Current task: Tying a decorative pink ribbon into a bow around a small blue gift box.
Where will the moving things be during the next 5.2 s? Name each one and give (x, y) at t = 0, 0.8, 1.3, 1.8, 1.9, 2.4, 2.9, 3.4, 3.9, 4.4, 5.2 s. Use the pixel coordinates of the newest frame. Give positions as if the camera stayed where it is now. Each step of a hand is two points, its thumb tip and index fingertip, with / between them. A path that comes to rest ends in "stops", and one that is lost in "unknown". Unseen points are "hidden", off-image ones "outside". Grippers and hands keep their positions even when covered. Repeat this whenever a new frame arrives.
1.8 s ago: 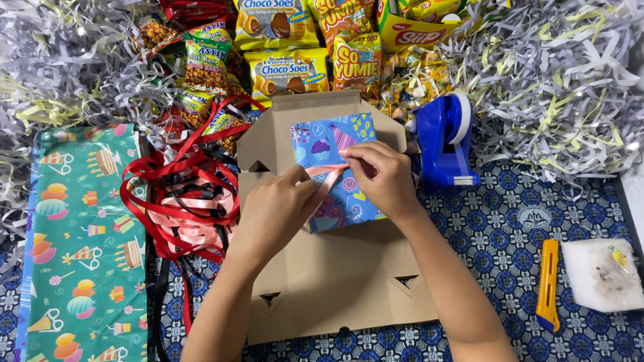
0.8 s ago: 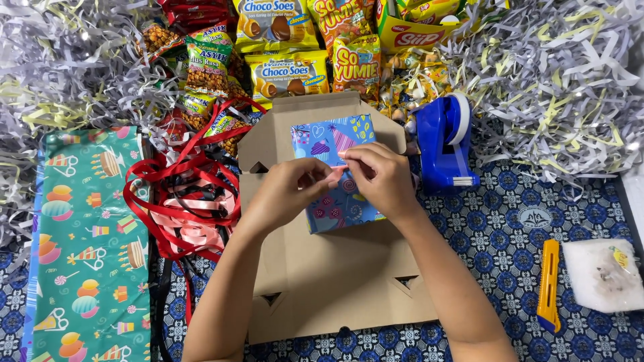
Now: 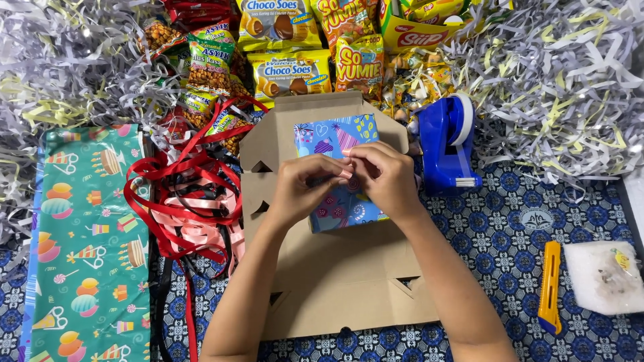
left hand: (350, 180)/(348, 176) (341, 163)/(351, 166) (330, 164)/(347, 167) (342, 163)/(345, 159) (341, 163)/(343, 156) (341, 159)/(339, 150) (341, 156)/(339, 158) (338, 156)/(337, 159) (340, 155)/(339, 160) (338, 153)/(336, 159) (345, 161)/(346, 159)

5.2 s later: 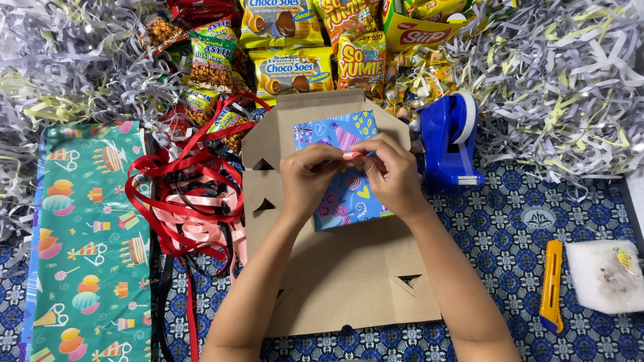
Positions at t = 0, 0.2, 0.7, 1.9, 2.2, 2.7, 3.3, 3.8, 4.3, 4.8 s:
left hand: (348, 158)/(349, 156) (345, 160)/(350, 158) (342, 158)/(346, 154) (343, 154)/(346, 147) (341, 158)/(342, 139) (351, 167)/(350, 150) (348, 159)/(348, 156) (344, 158)/(347, 154) stops
right hand: (357, 151)/(352, 150) (350, 153)/(348, 154) (357, 151)/(352, 152) (353, 155)/(354, 159) (346, 156)/(346, 162) (349, 155)/(347, 159) (354, 157)/(352, 162) (349, 158)/(347, 173) (351, 158)/(347, 175) (346, 164)/(342, 170)

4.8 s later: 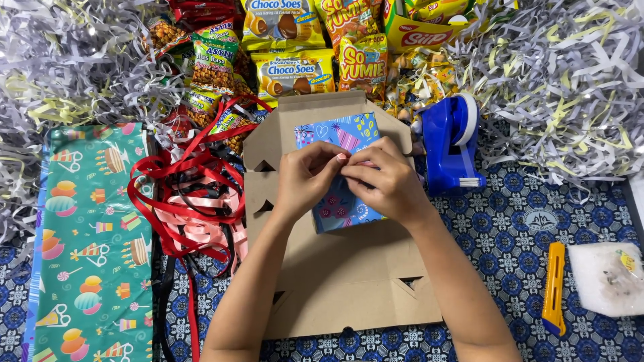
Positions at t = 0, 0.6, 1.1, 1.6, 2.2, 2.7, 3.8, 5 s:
pink satin ribbon: (343, 158) (344, 157) (352, 158) stops
left hand: (340, 156)/(347, 152) (342, 156)/(347, 153) (346, 160)/(350, 155) (353, 170)/(354, 169) (347, 170)/(350, 168) (349, 166)/(344, 168) (344, 165)/(323, 180) (341, 174)/(322, 183)
right hand: (347, 166)/(343, 172) (350, 160)/(349, 162) (359, 157)/(352, 147) (357, 159)/(356, 155) (357, 161)/(356, 159) (358, 154)/(356, 156) (368, 146)/(370, 148) (375, 141)/(375, 141)

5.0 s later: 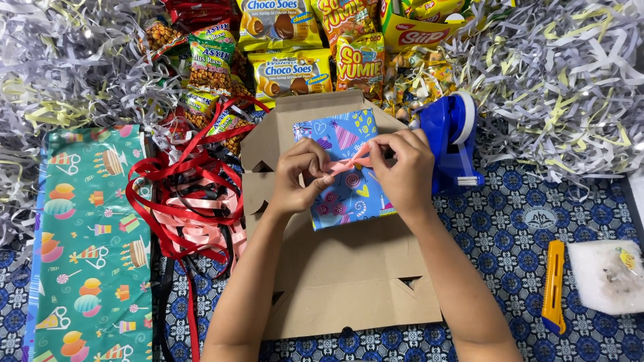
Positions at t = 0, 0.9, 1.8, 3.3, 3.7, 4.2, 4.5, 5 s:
left hand: (339, 174)/(320, 183) (329, 170)/(312, 177) (341, 168)/(347, 163) (351, 165)/(353, 161) (349, 164)/(352, 161) (343, 163)/(345, 166) (341, 163)/(339, 167) (344, 168)/(349, 166)
right hand: (373, 141)/(373, 141) (392, 134)/(385, 129) (372, 182)/(363, 169) (386, 170)/(381, 167) (376, 165)/(372, 161) stops

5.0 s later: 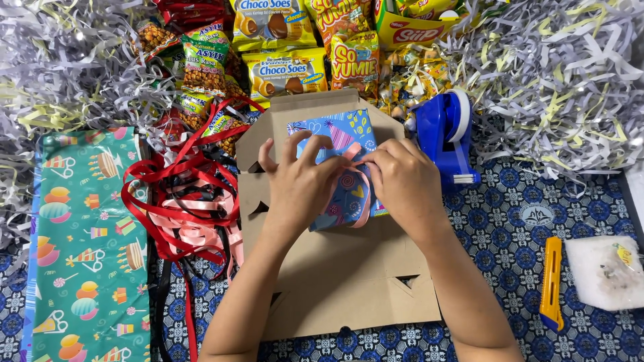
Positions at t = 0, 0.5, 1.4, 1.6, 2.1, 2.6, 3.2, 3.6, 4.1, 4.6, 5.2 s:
left hand: (338, 168)/(344, 166) (337, 165)/(336, 169) (321, 181)/(314, 174) (320, 181)/(316, 165) (319, 174)/(322, 162) (317, 171)/(320, 145) (320, 165)/(313, 136) (330, 166)/(315, 169) (326, 187)/(328, 183) (324, 190)/(329, 187) (325, 196)/(329, 192)
right hand: (371, 163)/(368, 163) (370, 165)/(366, 163) (362, 151)/(362, 146) (343, 148)/(355, 137) (345, 155)/(348, 149) (352, 151)/(361, 135) (356, 148)/(385, 145) (359, 153)/(363, 148) (345, 161)/(344, 160) (346, 164)/(345, 163) (346, 164)/(346, 165)

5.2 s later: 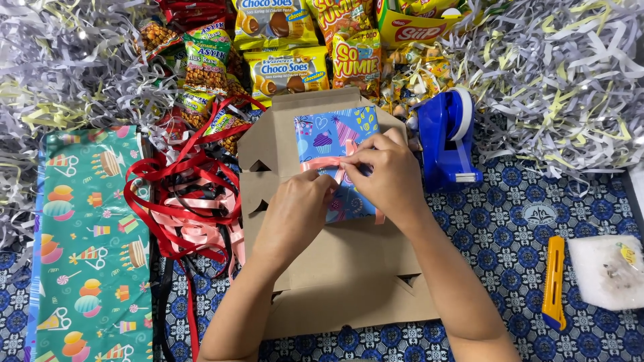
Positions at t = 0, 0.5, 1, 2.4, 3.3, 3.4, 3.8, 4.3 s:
pink satin ribbon: (343, 162) (355, 159) (356, 161) (347, 162) stops
left hand: (327, 195)/(330, 190) (349, 166)/(351, 157) (346, 166)/(346, 162) (339, 170)/(317, 160) (329, 165)/(324, 156) (329, 169)/(326, 156) (321, 163)/(319, 153) (311, 166)/(311, 160)
right hand: (347, 162)/(348, 163) (367, 162)/(364, 153) (371, 168)/(371, 166) (348, 145)/(360, 139) (350, 148)/(357, 148) (349, 151)/(356, 146) (356, 148)/(374, 142) (364, 149)/(387, 142)

